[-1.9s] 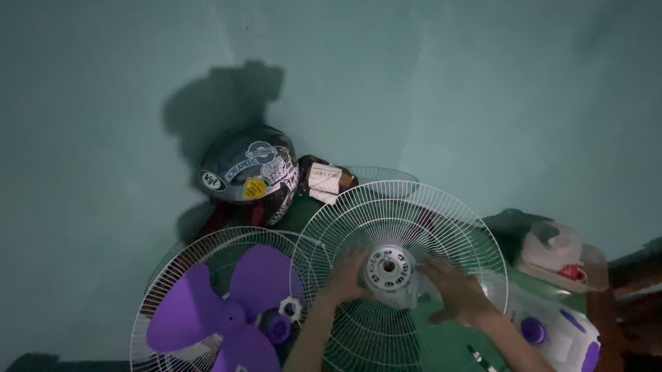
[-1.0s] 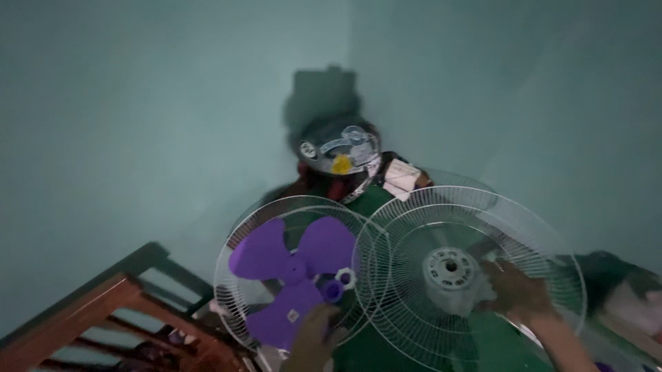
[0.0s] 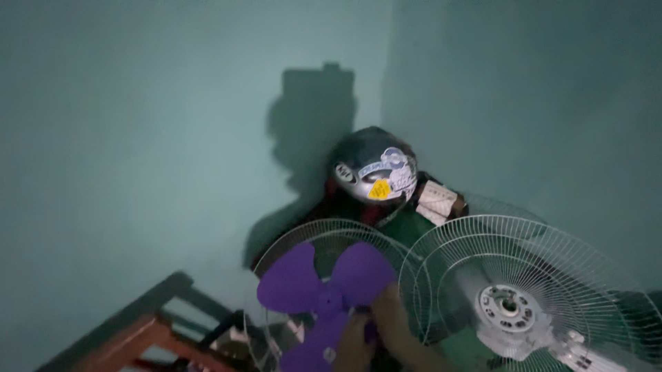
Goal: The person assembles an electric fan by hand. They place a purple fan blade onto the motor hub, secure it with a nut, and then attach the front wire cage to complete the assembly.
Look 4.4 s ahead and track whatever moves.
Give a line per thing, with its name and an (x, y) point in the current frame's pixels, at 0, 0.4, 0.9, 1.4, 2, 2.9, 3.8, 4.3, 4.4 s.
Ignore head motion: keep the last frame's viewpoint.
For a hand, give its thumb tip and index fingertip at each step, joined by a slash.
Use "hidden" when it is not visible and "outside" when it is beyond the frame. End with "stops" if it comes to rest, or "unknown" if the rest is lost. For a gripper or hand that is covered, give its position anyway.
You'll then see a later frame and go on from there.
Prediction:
white plastic lock nut: (410, 298) (433, 290) (467, 278) (507, 289) (506, 297) (512, 300) (509, 295) (513, 300) (512, 302)
left hand: (370, 333)/(371, 312) (351, 332)/(343, 311) (411, 317)/(400, 293) (503, 327)/(488, 285) (508, 325)/(489, 282) (509, 329)/(492, 285) stops
right hand: (387, 306)/(392, 304) (369, 309)/(369, 304) (475, 303)/(486, 287) (518, 311)/(515, 276) (513, 320)/(497, 285) (519, 323)/(498, 275) (510, 317)/(511, 276) (515, 320)/(500, 285) (517, 321)/(500, 286)

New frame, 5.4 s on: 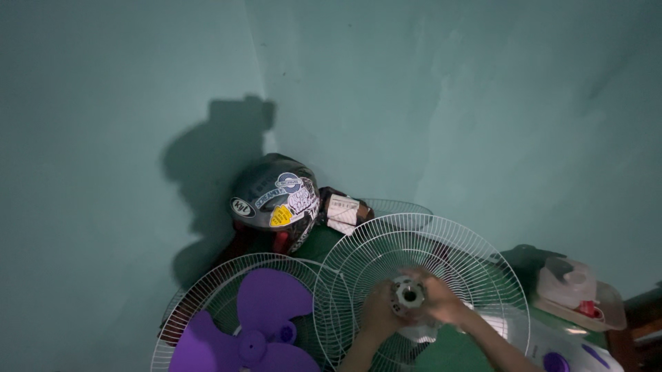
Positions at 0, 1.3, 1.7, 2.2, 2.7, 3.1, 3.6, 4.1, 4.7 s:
right hand: (407, 318)/(395, 268) (414, 316)/(410, 285) (408, 317)/(407, 278) (410, 317)/(408, 276) (410, 317)/(410, 273) (413, 326)/(400, 267) (411, 326)/(401, 271) (413, 314)/(407, 283) (411, 312)/(403, 285)

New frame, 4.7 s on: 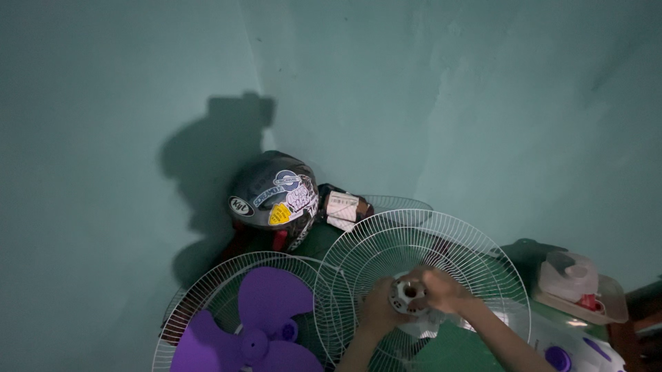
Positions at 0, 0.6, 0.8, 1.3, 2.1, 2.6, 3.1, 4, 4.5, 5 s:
left hand: (419, 319)/(397, 283) (418, 318)/(395, 279) (419, 319)/(393, 278) (416, 320)/(395, 283) (419, 319)/(394, 279) (417, 319)/(394, 278) (418, 320)/(395, 280) (410, 331)/(390, 278) stops
right hand: (411, 307)/(403, 281) (400, 299)/(419, 285) (400, 309)/(422, 274) (417, 313)/(406, 284) (406, 312)/(402, 273) (425, 305)/(426, 282) (411, 311)/(418, 285) (405, 304)/(416, 282) (416, 312)/(402, 282) (410, 313)/(421, 281)

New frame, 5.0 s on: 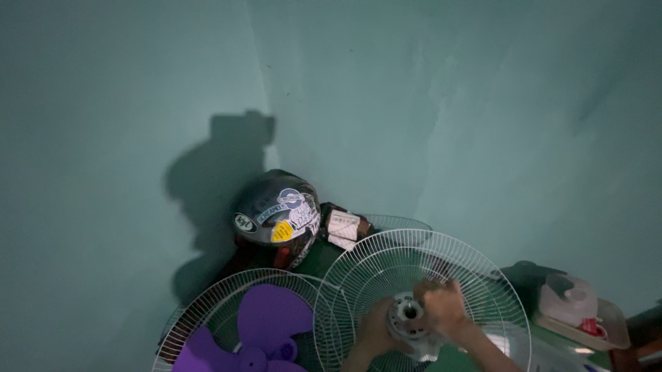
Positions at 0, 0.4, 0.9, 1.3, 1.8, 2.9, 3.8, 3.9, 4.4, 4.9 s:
left hand: (412, 348)/(392, 296) (410, 350)/(389, 295) (411, 349)/(388, 294) (410, 350)/(388, 295) (411, 350)/(389, 294) (418, 336)/(393, 300) (410, 322)/(395, 297) (406, 322)/(395, 297) (409, 332)/(384, 293) (416, 332)/(389, 303)
right hand: (410, 330)/(421, 297) (417, 332)/(405, 301) (400, 322)/(423, 303) (419, 333)/(404, 299) (408, 332)/(407, 299) (418, 327)/(412, 299) (419, 324)/(406, 297) (418, 324)/(410, 302) (414, 327)/(402, 292) (415, 330)/(417, 303)

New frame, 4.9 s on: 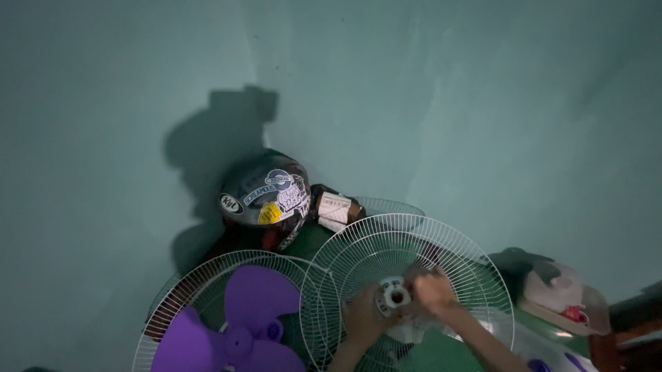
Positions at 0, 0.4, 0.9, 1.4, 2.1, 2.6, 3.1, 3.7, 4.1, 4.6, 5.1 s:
left hand: (405, 319)/(380, 290) (408, 320)/(381, 288) (405, 324)/(374, 288) (405, 319)/(381, 284) (408, 320)/(384, 293) (409, 321)/(385, 291) (405, 323)/(384, 294) (404, 327)/(384, 293) (403, 326)/(380, 294) (403, 337)/(387, 296) (409, 336)/(386, 292)
right hand: (404, 317)/(407, 290) (404, 320)/(392, 281) (397, 316)/(402, 290) (410, 317)/(405, 280) (403, 316)/(408, 296) (393, 311)/(406, 278) (398, 312)/(409, 296) (408, 323)/(395, 292) (407, 296)/(406, 287) (410, 322)/(398, 293) (397, 317)/(395, 286)

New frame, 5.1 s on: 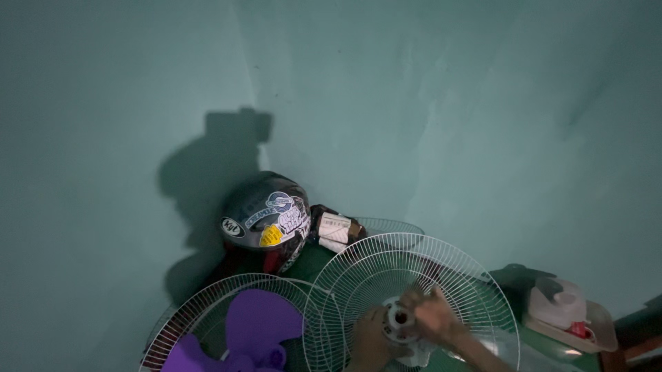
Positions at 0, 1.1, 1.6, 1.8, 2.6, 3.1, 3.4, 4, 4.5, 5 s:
left hand: (413, 356)/(388, 310) (405, 355)/(382, 310) (405, 355)/(380, 305) (405, 355)/(368, 305) (404, 355)/(372, 307) stops
right hand: (399, 337)/(397, 304) (401, 335)/(411, 319) (403, 334)/(394, 304) (403, 302)/(393, 297) (391, 336)/(405, 306) (409, 341)/(395, 309) (399, 346)/(402, 311) (410, 340)/(396, 311) (406, 341)/(398, 308) (400, 343)/(406, 312)

